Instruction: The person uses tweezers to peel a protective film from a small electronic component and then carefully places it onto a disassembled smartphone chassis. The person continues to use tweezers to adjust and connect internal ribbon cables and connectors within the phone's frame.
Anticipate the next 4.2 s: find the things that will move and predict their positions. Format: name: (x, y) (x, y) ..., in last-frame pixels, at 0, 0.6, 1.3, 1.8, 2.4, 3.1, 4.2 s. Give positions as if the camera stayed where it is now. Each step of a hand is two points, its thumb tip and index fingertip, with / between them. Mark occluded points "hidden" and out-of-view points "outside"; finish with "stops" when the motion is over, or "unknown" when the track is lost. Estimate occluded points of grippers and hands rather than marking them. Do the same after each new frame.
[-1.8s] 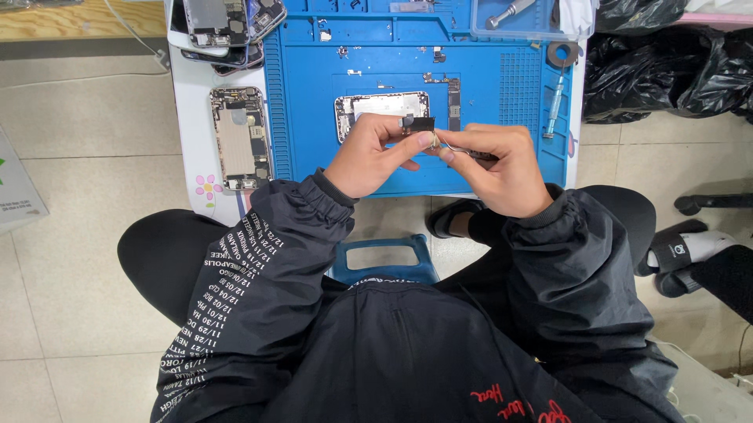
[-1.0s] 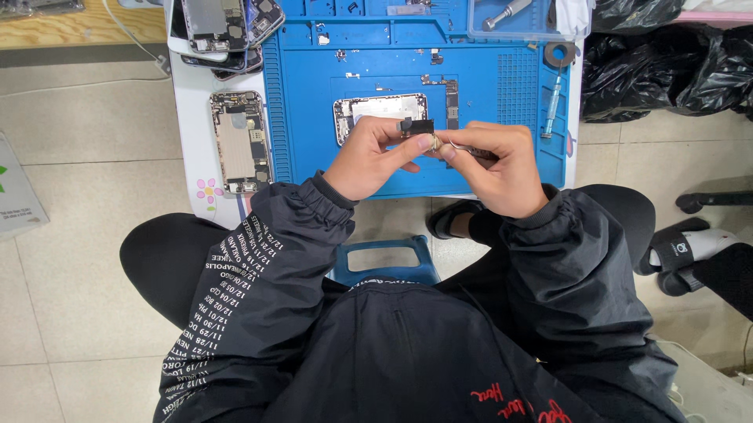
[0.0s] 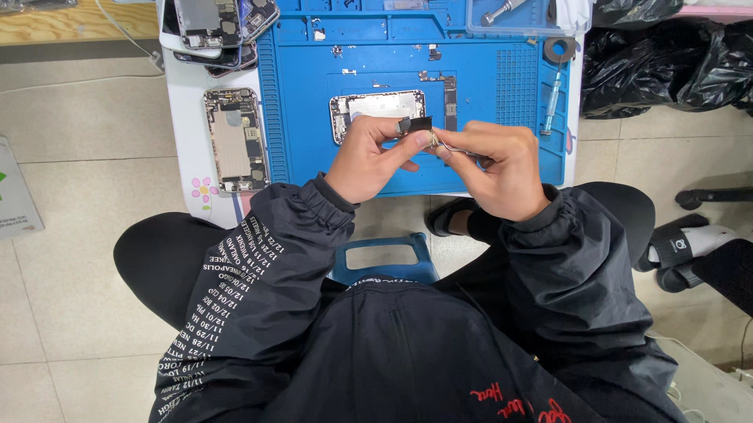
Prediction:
black tweezers with metal tips: (472, 156) (484, 146) (483, 143) (474, 145) stops
right hand: (442, 144)/(428, 136) (454, 139)/(457, 126) (463, 135)/(458, 126) (450, 137)/(444, 130) stops

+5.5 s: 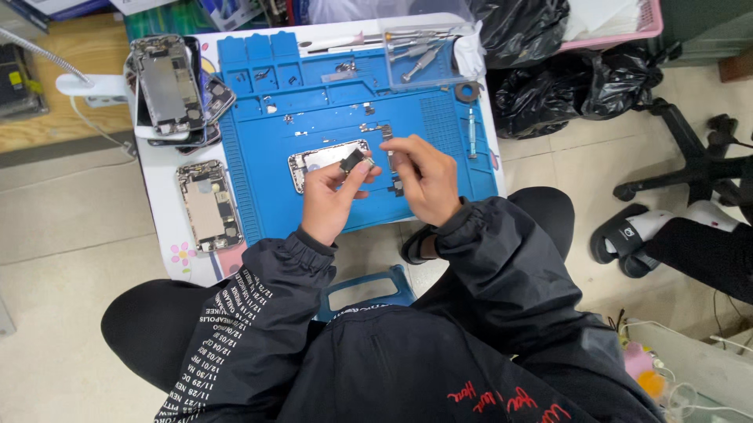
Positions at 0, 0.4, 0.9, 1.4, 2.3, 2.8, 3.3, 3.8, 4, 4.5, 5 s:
small black phone speaker module: (352, 161) (336, 173) (339, 173) (361, 181) (374, 179) (372, 171) stops
black tweezers with metal tips: (406, 162) (402, 173) (402, 179) (407, 183) (415, 185) (411, 176) (410, 175) (411, 179) stops
left hand: (367, 164)/(375, 164) (349, 180)/(352, 168) (353, 179)/(356, 165) (374, 187)/(374, 167) (370, 177)/(381, 184) (373, 177)/(380, 183) (375, 175)/(381, 179) (379, 180)/(379, 178) stops
right hand: (399, 151)/(381, 147) (379, 164)/(374, 167) (383, 172)/(375, 173) (381, 178)/(380, 190) (393, 180)/(389, 189) (392, 171)/(389, 182) stops

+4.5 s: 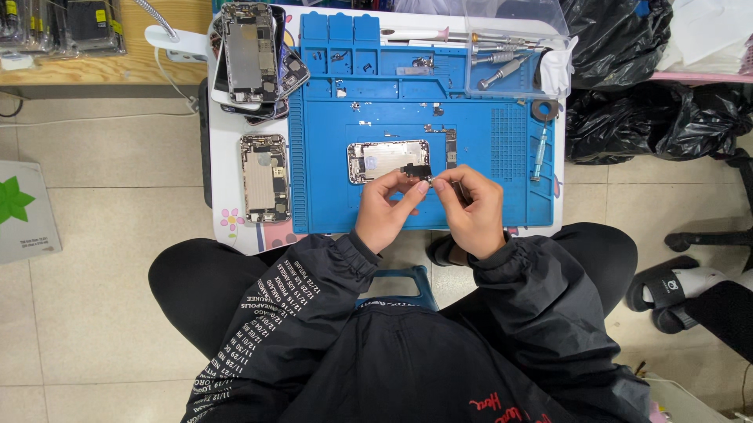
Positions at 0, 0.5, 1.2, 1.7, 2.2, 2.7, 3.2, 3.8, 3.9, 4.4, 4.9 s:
small black phone speaker module: (416, 170) (418, 173) (412, 177) (415, 177) (419, 175) (418, 175) (401, 162) (406, 167) stops
black tweezers with metal tips: (459, 192) (459, 194) (457, 198) (460, 197) (461, 195) (461, 197) (480, 185) (461, 195) stops
left hand: (427, 186)/(426, 183) (426, 186)/(421, 187) (416, 190)/(420, 188) (417, 190)/(420, 187) (423, 188)/(423, 189) (426, 189)/(427, 189) (414, 174)/(424, 172) (417, 179)/(424, 179) stops
right hand: (439, 177)/(434, 186) (439, 178)/(435, 187) (436, 184)/(432, 190) (436, 183)/(434, 191) (440, 181)/(437, 189) (439, 181)/(435, 188) (479, 179)/(448, 173) (445, 188)/(445, 181) (443, 188)/(443, 182) (442, 187)/(438, 184) (439, 191)/(433, 189)

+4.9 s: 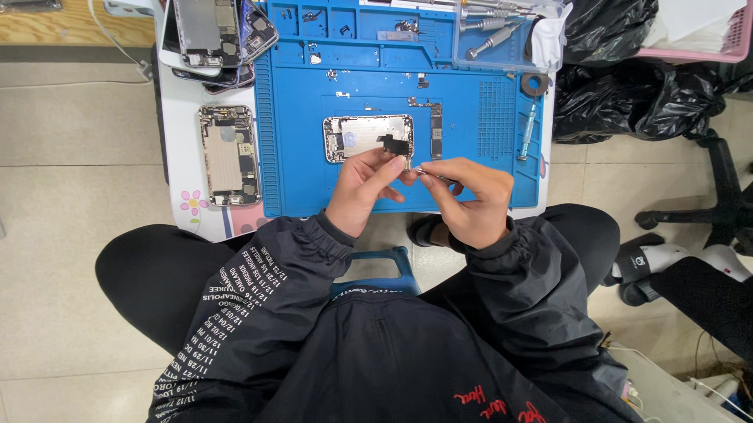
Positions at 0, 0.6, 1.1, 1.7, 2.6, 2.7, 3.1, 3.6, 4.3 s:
small black phone speaker module: (394, 146) (401, 147) (411, 150) (408, 147) (407, 147) (407, 149) (411, 153) (406, 153) (403, 146)
right hand: (425, 173)/(420, 170) (420, 177)/(414, 174) (422, 168)/(412, 174) (421, 168)/(414, 168) (416, 172)/(407, 173) (417, 172)/(403, 175) (415, 176)/(411, 176) (416, 175)/(411, 171) (422, 169)/(413, 163)

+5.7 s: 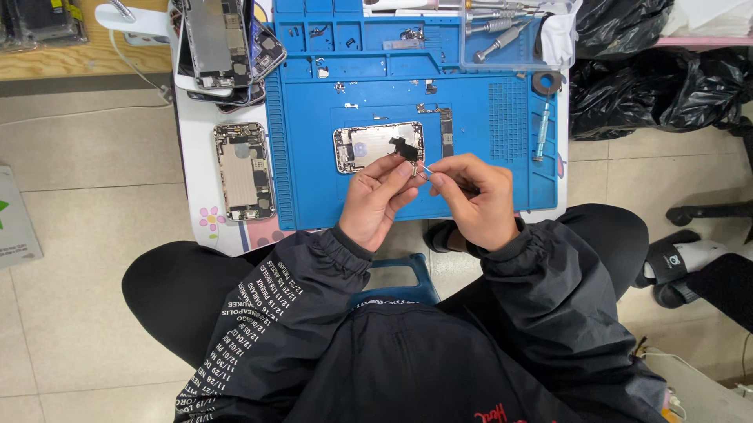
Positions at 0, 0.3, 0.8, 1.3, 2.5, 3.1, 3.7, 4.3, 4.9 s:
small black phone speaker module: (405, 149) (408, 149) (412, 153) (412, 160) (409, 168) (415, 174) (410, 174) (412, 180) (412, 186)
black tweezers with metal tips: (456, 183) (455, 185) (456, 186) (450, 189) (455, 187) (460, 190) (465, 193) (465, 199) (463, 204)
left hand: (405, 167)/(408, 159) (408, 168)/(408, 160) (414, 171)/(413, 164) (415, 172)/(414, 165) (418, 177)/(421, 161) (425, 182)/(426, 163) (427, 188)/(424, 174) (429, 194)/(427, 183) (425, 196)/(425, 186)
right hand: (434, 172)/(430, 171) (429, 175)/(427, 173) (428, 175)/(424, 182) (425, 177)/(423, 184) (426, 182)/(411, 167) (437, 179)/(415, 169) (434, 191)/(429, 178) (435, 194)/(425, 191) (439, 194)/(422, 193)

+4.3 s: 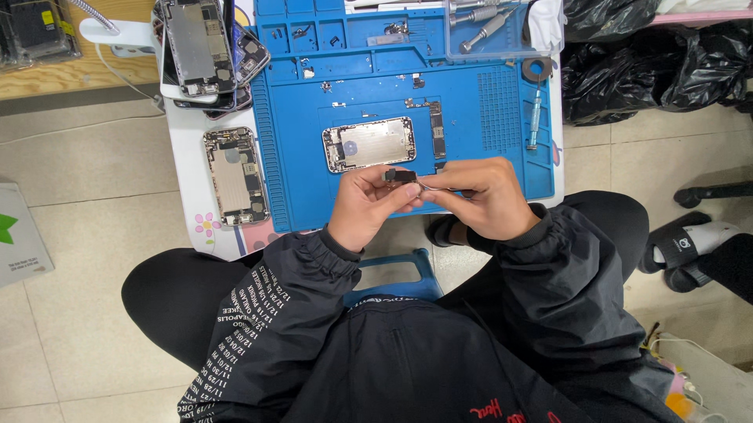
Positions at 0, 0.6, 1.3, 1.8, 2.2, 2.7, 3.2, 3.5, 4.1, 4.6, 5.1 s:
left hand: (419, 190)/(417, 178) (415, 192)/(415, 182) (416, 194)/(417, 182) (409, 180)/(412, 167) (415, 190)/(415, 176) (416, 192)/(416, 180) (415, 193)/(416, 181) (415, 192)/(415, 180) (409, 183)/(413, 171) (411, 184)/(412, 168) (407, 184)/(406, 167)
right hand: (425, 189)/(413, 187) (428, 189)/(411, 189) (429, 192)/(414, 189) (424, 190)/(408, 172) (423, 195)/(405, 177) (425, 198)/(405, 182) (427, 198)/(406, 185) (428, 198)/(408, 183) (428, 192)/(407, 172) (429, 184)/(411, 174) (431, 182)/(414, 175)

